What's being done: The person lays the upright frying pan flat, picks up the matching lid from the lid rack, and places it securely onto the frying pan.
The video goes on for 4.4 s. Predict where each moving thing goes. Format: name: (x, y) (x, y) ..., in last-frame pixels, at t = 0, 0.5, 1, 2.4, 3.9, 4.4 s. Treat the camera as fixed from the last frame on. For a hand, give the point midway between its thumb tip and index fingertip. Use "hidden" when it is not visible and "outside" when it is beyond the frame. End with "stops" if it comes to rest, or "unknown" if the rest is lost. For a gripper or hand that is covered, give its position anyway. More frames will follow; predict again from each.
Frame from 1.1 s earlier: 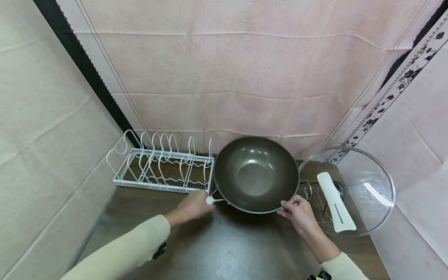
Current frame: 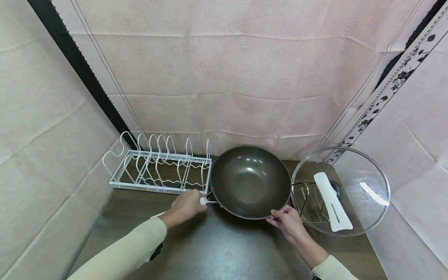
left hand: (200, 207) (198, 208) (197, 208) (199, 208) (210, 194) (216, 191)
right hand: (274, 212) (272, 215) (270, 217) (268, 220) (279, 209) (284, 198)

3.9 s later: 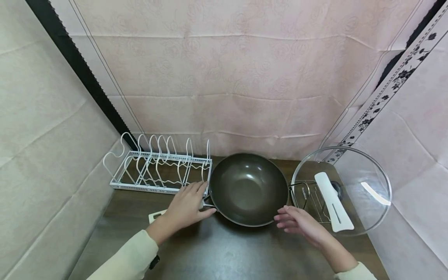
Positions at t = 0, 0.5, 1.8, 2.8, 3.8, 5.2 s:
left hand: (210, 195) (217, 192) (246, 198) (282, 200) (306, 198) (311, 201)
right hand: (279, 209) (284, 198) (309, 197) (332, 198) (348, 196) (345, 202)

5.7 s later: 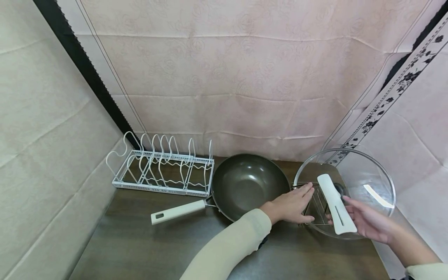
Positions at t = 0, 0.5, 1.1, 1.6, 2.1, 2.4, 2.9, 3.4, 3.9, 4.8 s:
glass lid with white handle: (344, 194) (344, 194) (344, 194) (344, 194) (344, 193) (344, 193) (345, 188) (350, 185) (361, 182) (383, 175)
right hand: (337, 203) (330, 205) (325, 208) (327, 210) (327, 211) (326, 211) (327, 211) (332, 210) (341, 208) (362, 203)

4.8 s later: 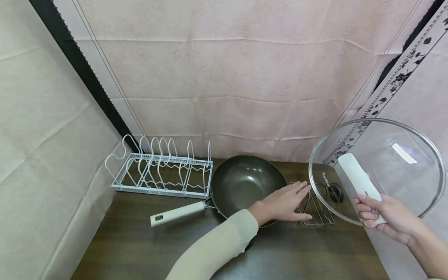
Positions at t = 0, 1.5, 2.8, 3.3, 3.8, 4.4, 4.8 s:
glass lid with white handle: (377, 173) (364, 178) (332, 182) (322, 184) (308, 184) (288, 183) (276, 182)
left hand: (310, 202) (278, 196) (221, 193) (205, 198) (196, 204) (190, 208) (189, 208)
right hand: (358, 201) (359, 196) (339, 193) (332, 195) (319, 194) (297, 192) (283, 192)

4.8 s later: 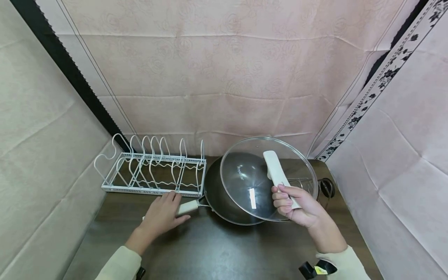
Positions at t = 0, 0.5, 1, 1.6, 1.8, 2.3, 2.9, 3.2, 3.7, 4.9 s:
glass lid with white handle: (270, 179) (258, 181) (253, 182) (248, 185) (246, 186) (246, 187) (244, 187) (244, 187) (244, 188) hidden
right hand: (276, 189) (265, 191) (257, 193) (252, 195) (251, 195) (249, 196) stops

